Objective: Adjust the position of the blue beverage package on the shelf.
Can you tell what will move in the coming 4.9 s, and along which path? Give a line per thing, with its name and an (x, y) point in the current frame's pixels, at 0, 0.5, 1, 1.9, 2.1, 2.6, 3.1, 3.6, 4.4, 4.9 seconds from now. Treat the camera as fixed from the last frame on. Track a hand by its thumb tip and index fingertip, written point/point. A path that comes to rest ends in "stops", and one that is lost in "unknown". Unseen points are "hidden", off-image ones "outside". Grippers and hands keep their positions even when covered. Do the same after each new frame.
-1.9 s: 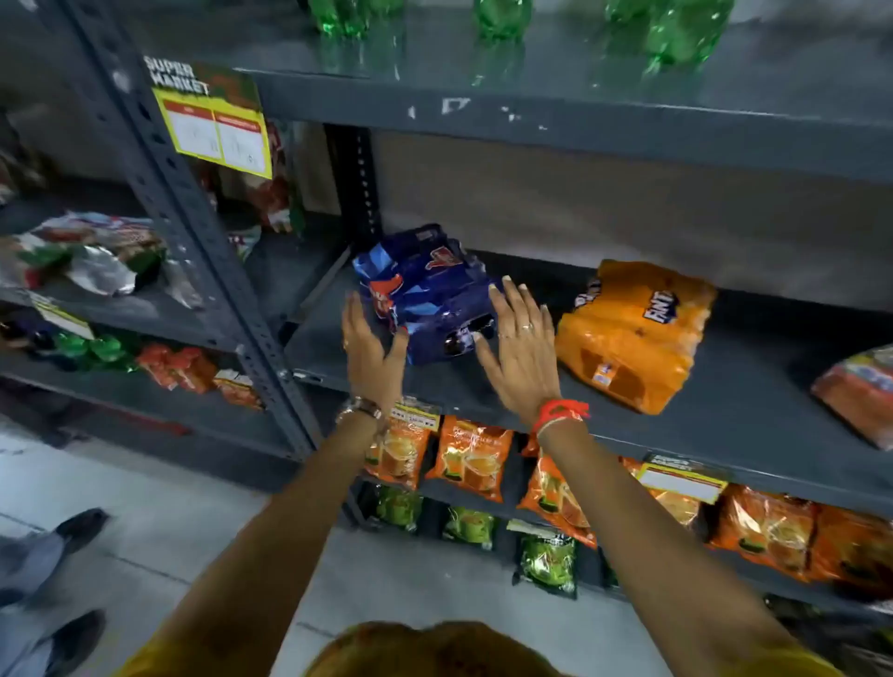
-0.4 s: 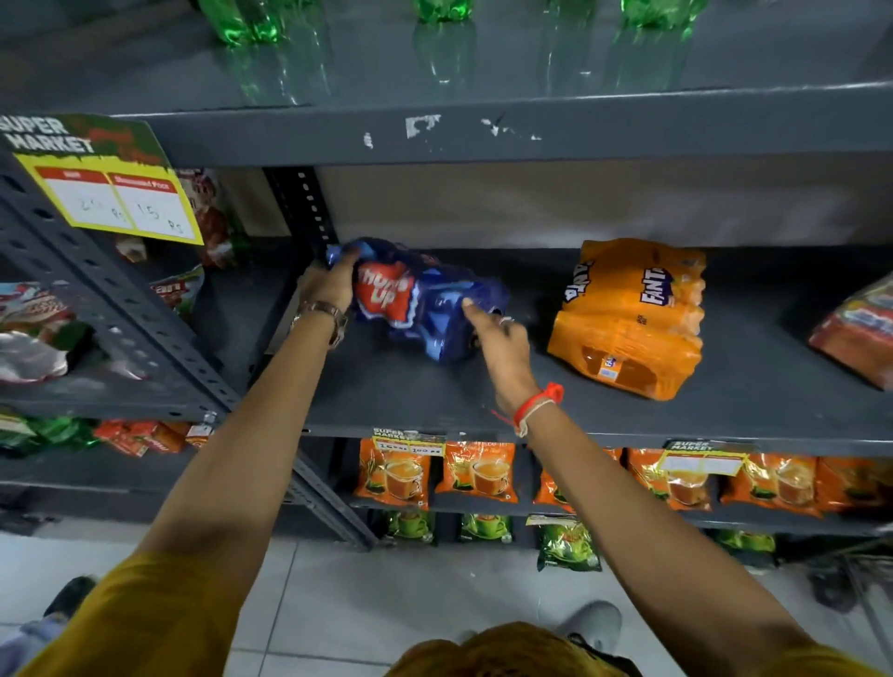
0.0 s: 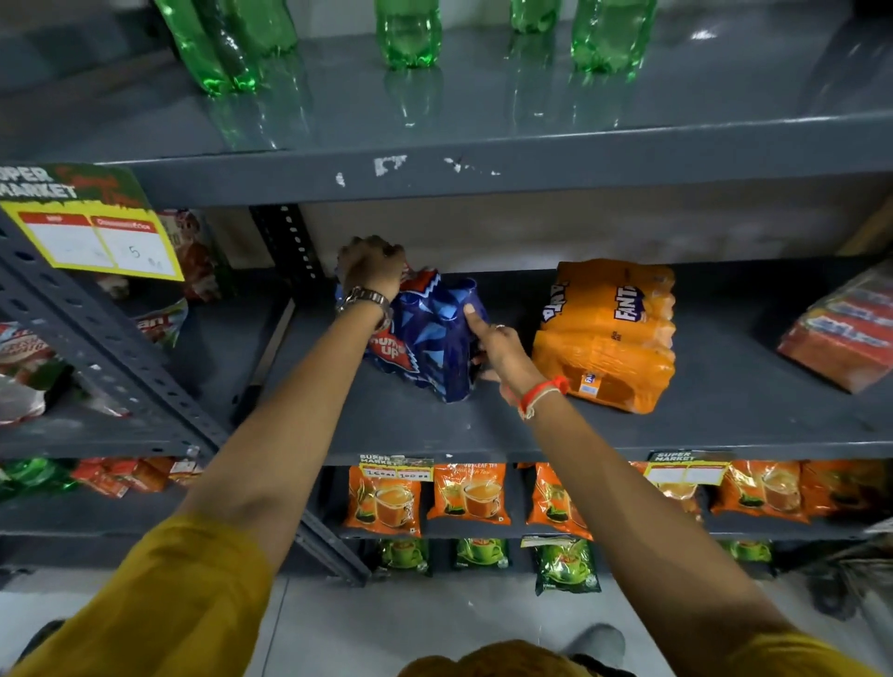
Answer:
blue Thums Up bottle pack: (419, 332) (417, 320) (410, 323) (394, 332) (394, 331) (424, 342) (427, 335) (399, 331) (384, 373) (385, 373)
left hand: (399, 250)/(394, 263) (396, 311)/(360, 307) (443, 374)/(383, 322) (322, 346)/(322, 346) (326, 345)/(325, 346) (321, 380)/(349, 394) (402, 233)/(430, 264) (321, 272)/(350, 282) (299, 365)/(309, 357) (300, 367)/(301, 361)
right hand: (463, 305)/(462, 332) (475, 281)/(476, 292) (459, 318)/(450, 323) (462, 291)/(459, 294) (465, 290)/(470, 290) (487, 331)/(488, 313) (388, 398)/(392, 392) (396, 382)/(441, 369) (449, 360)/(456, 356) (458, 368)/(465, 359)

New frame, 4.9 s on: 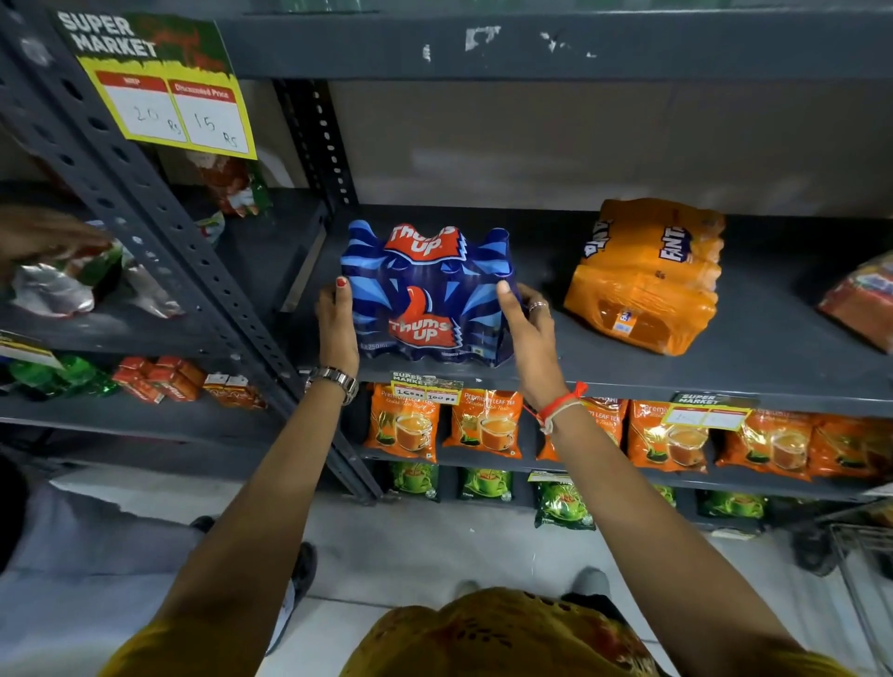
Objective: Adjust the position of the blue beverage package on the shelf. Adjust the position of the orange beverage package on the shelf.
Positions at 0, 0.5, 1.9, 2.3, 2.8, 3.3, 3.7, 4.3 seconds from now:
blue Thums Up bottle pack: (426, 293) (366, 309) stops
orange Fanta bottle pack: (647, 275) (649, 274) (678, 265) (685, 263) (700, 262) (702, 256) (702, 259) (758, 313)
left hand: (346, 278)/(344, 275) (515, 364)/(506, 364) (645, 298)/(611, 258) (725, 329)/(678, 295) (726, 322)/(663, 262) (623, 264)/(620, 263) (687, 245)/(635, 252) (697, 308)/(678, 304)
right hand: (500, 291)/(507, 285) (706, 227)/(698, 222) (738, 312)/(764, 279) (809, 210)/(758, 230) (760, 290)/(771, 298) (826, 253)/(823, 261) (805, 243)/(772, 253) (881, 311)/(847, 316)

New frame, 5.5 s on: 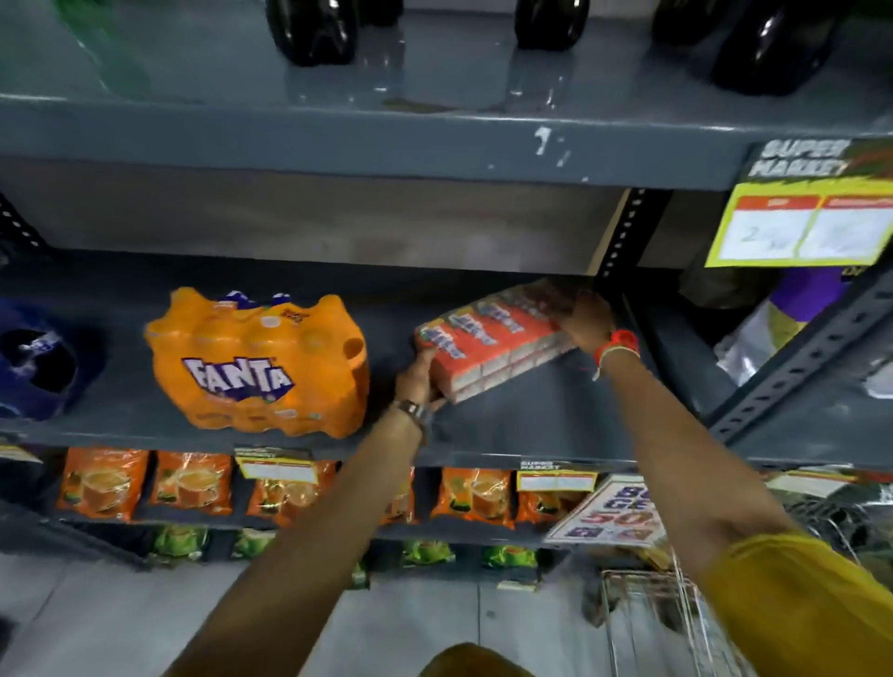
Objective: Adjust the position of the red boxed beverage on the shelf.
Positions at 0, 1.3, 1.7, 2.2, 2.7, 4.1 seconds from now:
red Maaza juice box pack: (498, 338) (525, 357) (548, 359) (545, 359) (546, 355) (564, 398)
left hand: (442, 344)/(447, 356) (532, 409)/(498, 377) (537, 368)/(519, 333) (528, 389)/(485, 353) (542, 385)/(462, 325) (487, 383)/(471, 355)
right hand: (546, 308)/(570, 301) (607, 324)/(598, 313) (602, 382)/(602, 387) (602, 324)/(604, 313) (606, 317)/(615, 311) (647, 391)/(646, 385)

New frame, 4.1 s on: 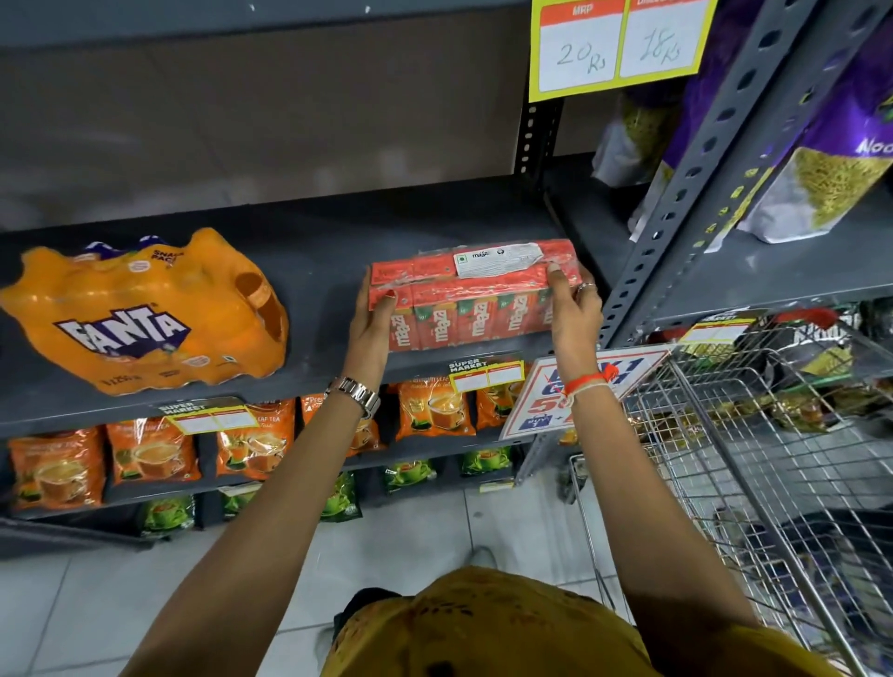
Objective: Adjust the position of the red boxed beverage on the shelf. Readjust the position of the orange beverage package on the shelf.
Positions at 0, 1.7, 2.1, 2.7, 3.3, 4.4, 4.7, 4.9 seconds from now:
red Maaza juice box pack: (474, 295) (569, 282) stops

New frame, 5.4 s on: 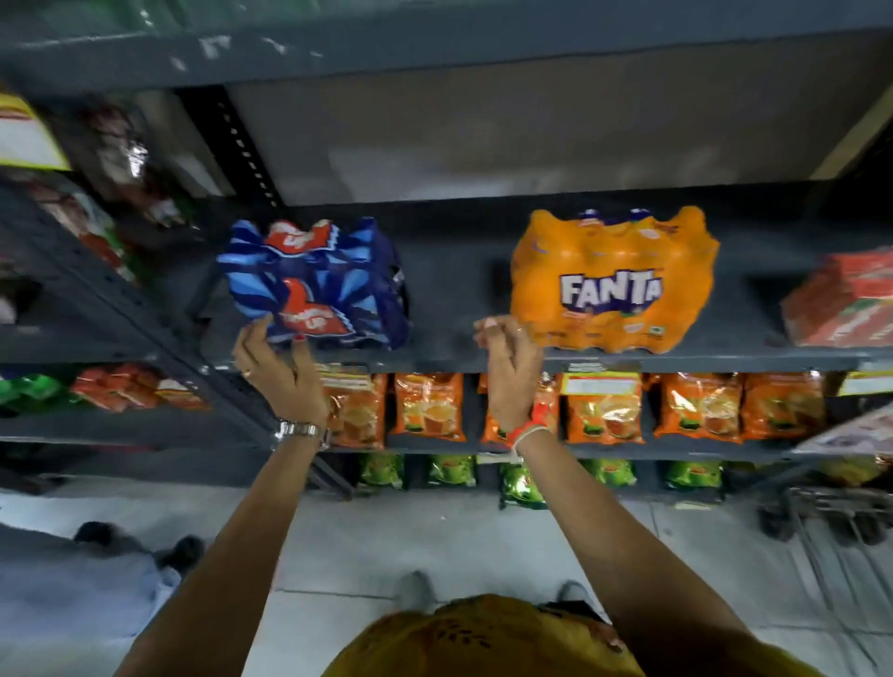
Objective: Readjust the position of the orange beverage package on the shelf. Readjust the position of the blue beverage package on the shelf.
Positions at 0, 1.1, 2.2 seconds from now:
left hand: (295, 333)/(274, 320) (239, 283)/(261, 290) (236, 280)/(258, 282)
right hand: (490, 319)/(475, 325) (374, 279)/(388, 267) (368, 282)/(386, 271)

